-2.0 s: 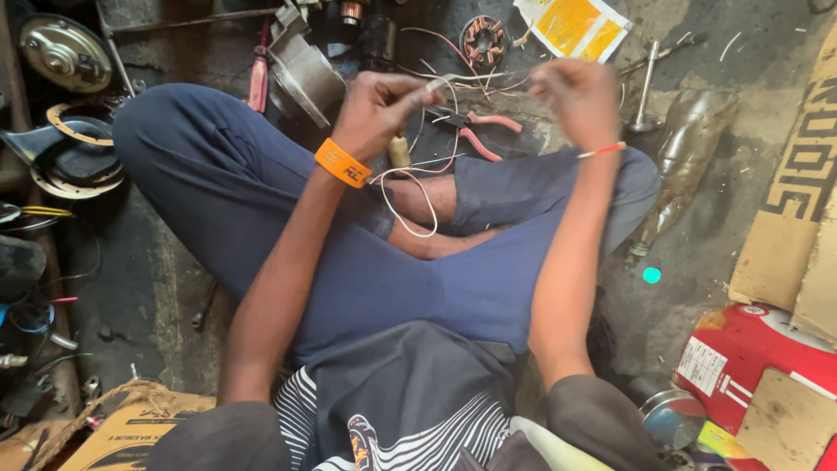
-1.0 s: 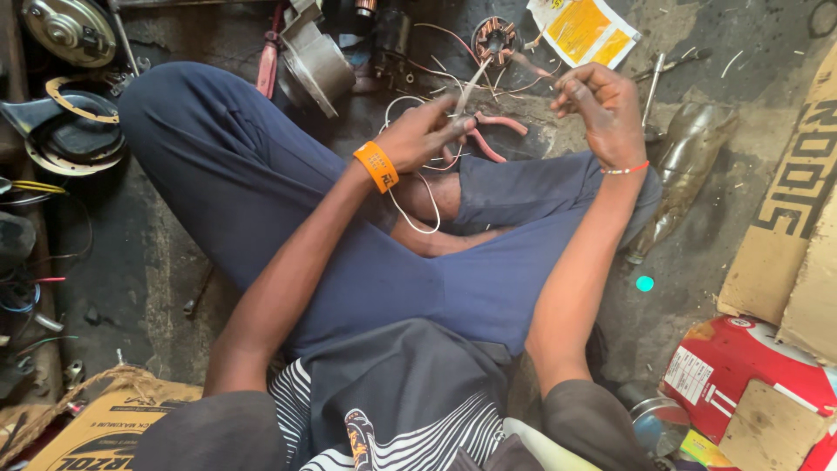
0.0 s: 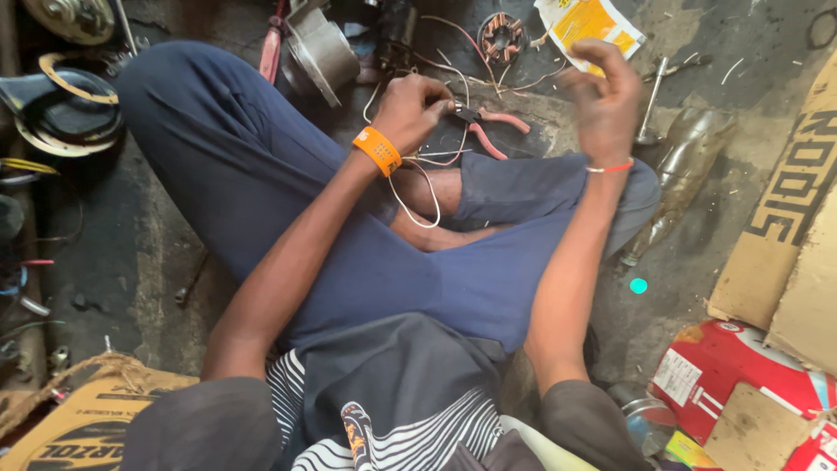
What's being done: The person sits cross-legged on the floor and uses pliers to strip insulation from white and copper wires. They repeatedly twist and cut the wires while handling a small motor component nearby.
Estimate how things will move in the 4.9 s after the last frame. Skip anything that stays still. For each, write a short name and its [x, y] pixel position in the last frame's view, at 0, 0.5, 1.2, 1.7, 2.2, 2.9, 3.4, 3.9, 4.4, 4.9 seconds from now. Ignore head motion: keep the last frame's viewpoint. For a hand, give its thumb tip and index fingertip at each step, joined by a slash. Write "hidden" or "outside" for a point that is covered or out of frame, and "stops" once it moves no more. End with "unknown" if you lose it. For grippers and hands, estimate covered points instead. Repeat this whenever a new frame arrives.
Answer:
red-handled pliers: [481, 123] [481, 123] [481, 123] [475, 120] [482, 106] [455, 93] [453, 93] [500, 109] [533, 108] [461, 104]
left hand: [450, 104]/[450, 99] [444, 95]/[442, 94] [442, 78]/[439, 74] [413, 56]/[410, 52] [416, 49]/[413, 51] [418, 52]/[415, 54] [437, 74]/[432, 74] [493, 78]/[489, 75] [474, 49]/[481, 37] [428, 47]/[435, 38]
right hand: [563, 70]/[569, 54] [494, 101]/[495, 90] [542, 83]/[537, 101] [479, 155]/[504, 107] [486, 117]/[498, 125] [465, 115]/[458, 84] [452, 123]/[450, 91] [477, 107]/[470, 125] [534, 96]/[516, 96] [453, 120]/[447, 107]

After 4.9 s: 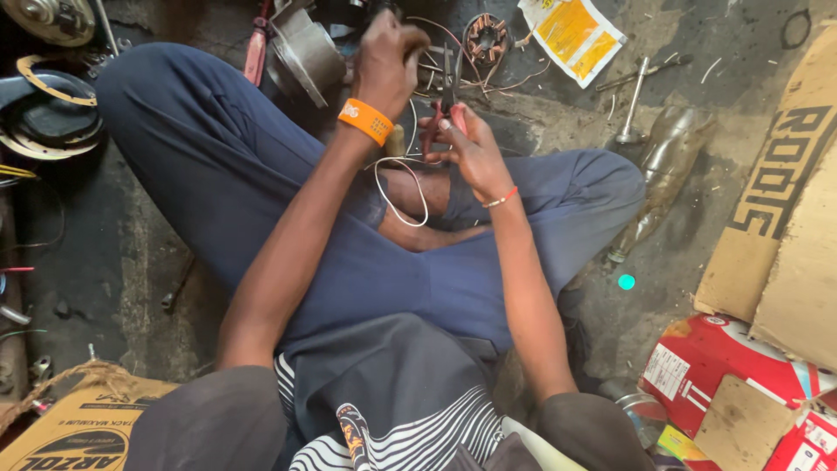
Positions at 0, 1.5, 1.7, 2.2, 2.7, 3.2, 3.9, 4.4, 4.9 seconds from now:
red-handled pliers: [449, 105] [463, 97] [467, 94] [461, 91] [466, 93] [475, 95] [460, 84] [467, 89] [466, 97]
left hand: [415, 48]/[421, 40] [452, 74]/[449, 72] [456, 73]/[450, 66] [452, 62]/[450, 77] [453, 70]/[450, 61] [471, 55]/[483, 74] [445, 67]/[447, 39] [455, 88]/[442, 65] [459, 98]/[431, 90]
right hand: [442, 120]/[435, 108] [452, 105]/[453, 77] [454, 104]/[451, 88] [451, 97]/[452, 74] [455, 100]/[452, 85] [465, 86]/[461, 90] [451, 94]/[449, 87] [458, 101]/[456, 86] [458, 112]/[457, 97]

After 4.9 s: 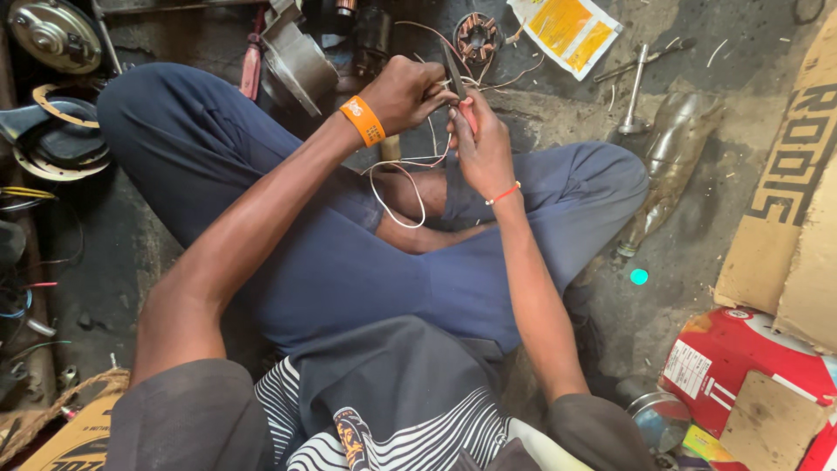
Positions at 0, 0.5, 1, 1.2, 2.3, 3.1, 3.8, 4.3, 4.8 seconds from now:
red-handled pliers: [462, 97] [462, 98] [468, 94] [550, 100] [499, 84] [457, 95] [465, 94] [464, 96] [460, 99]
left hand: [456, 98]/[427, 92] [455, 92]/[423, 91] [456, 74]/[421, 76] [416, 55]/[377, 59] [427, 85]/[436, 90] [440, 73]/[437, 70] [438, 75]/[443, 68] [446, 82]/[445, 76] [442, 94]/[436, 89]
right hand: [455, 112]/[454, 98] [456, 113]/[455, 99] [464, 98]/[462, 94] [557, 77]/[550, 76] [487, 80]/[481, 84] [448, 107]/[450, 71] [453, 103]/[457, 66] [453, 104]/[454, 71] [449, 109]/[448, 79]

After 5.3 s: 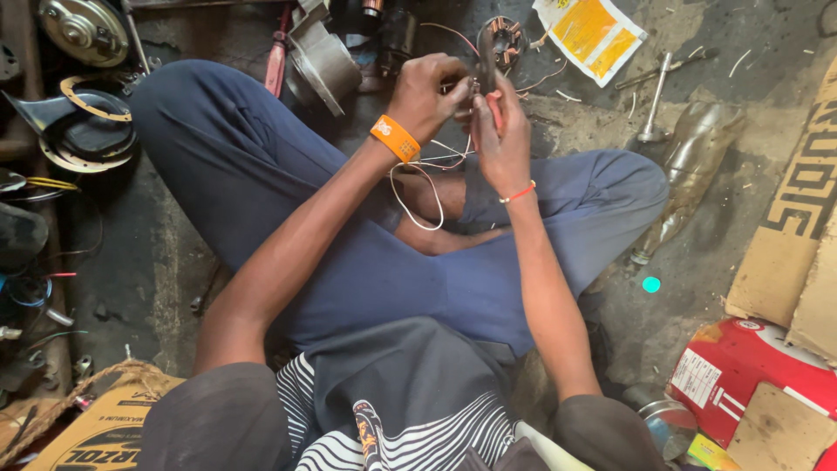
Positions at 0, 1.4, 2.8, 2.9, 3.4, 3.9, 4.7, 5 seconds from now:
red-handled pliers: [490, 94] [481, 106] [482, 101] [482, 101] [484, 102] [485, 100] [479, 100] [462, 109]
left hand: [467, 80]/[463, 75] [448, 63]/[445, 50] [466, 81]/[467, 82] [465, 81]/[467, 82] [476, 78]/[463, 95] [472, 77]/[471, 98] [471, 57]/[484, 65] [457, 70]/[462, 50]
right hand: [480, 100]/[481, 72] [474, 118]/[470, 83] [471, 111]/[475, 72] [471, 109]/[476, 69] [470, 109]/[477, 72] [471, 108]/[482, 69] [468, 106]/[470, 77] [454, 109]/[451, 85]

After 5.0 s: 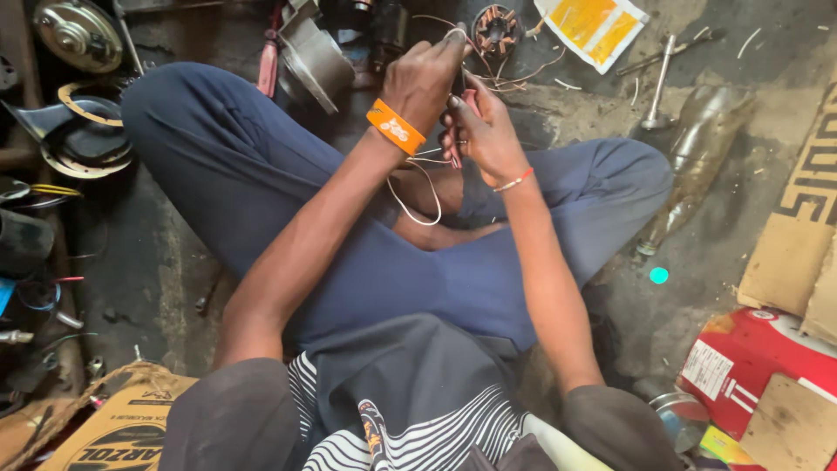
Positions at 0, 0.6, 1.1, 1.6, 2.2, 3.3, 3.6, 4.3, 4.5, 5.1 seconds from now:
red-handled pliers: [460, 102] [472, 94] [474, 101] [484, 96] [540, 86] [536, 75] [500, 86] [483, 90] stops
left hand: [455, 62]/[459, 41] [461, 91]/[454, 68] [464, 101]/[443, 87] [478, 88]/[436, 84] [450, 53]/[446, 55] [435, 82]/[422, 71] [476, 61]/[466, 33] [470, 68]/[468, 76] [468, 68]/[465, 66] [467, 77]/[456, 82]
right hand: [453, 102]/[449, 77] [467, 111]/[473, 66] [468, 117]/[472, 75] [472, 106]/[476, 69] [529, 86]/[527, 60] [517, 79]/[521, 56] [488, 99]/[493, 63] [478, 103]/[484, 58] [476, 101]/[483, 58] [472, 102]/[477, 63]

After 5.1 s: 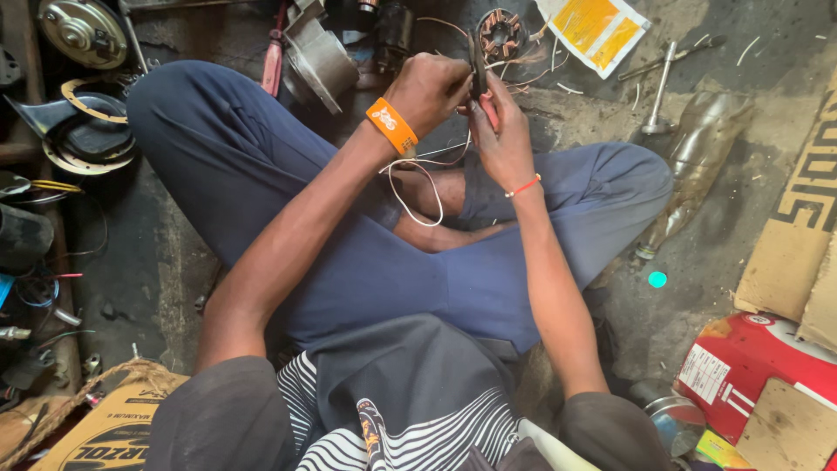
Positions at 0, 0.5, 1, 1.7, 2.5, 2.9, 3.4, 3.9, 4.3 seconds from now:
red-handled pliers: [483, 94] [488, 95] [493, 90] [469, 93] [484, 101] [483, 97] [476, 90] [491, 77] [470, 81]
white insulated wire: [424, 160] [425, 160] [425, 162] [426, 162] [424, 160] [425, 161] [424, 159] [437, 171] [439, 183]
left hand: [470, 79]/[458, 85] [474, 75]/[471, 80] [476, 67]/[474, 97] [459, 73]/[465, 30] [473, 98]/[457, 83] [479, 84]/[441, 82] [479, 71]/[438, 67] [488, 76]/[462, 86] [471, 94]/[448, 108]
right hand: [474, 105]/[480, 66] [478, 103]/[484, 66] [487, 99]/[495, 56] [457, 98]/[459, 69] [475, 117]/[483, 74] [471, 111]/[481, 64] [466, 98]/[489, 45] [488, 91]/[495, 63] [473, 92]/[483, 84]

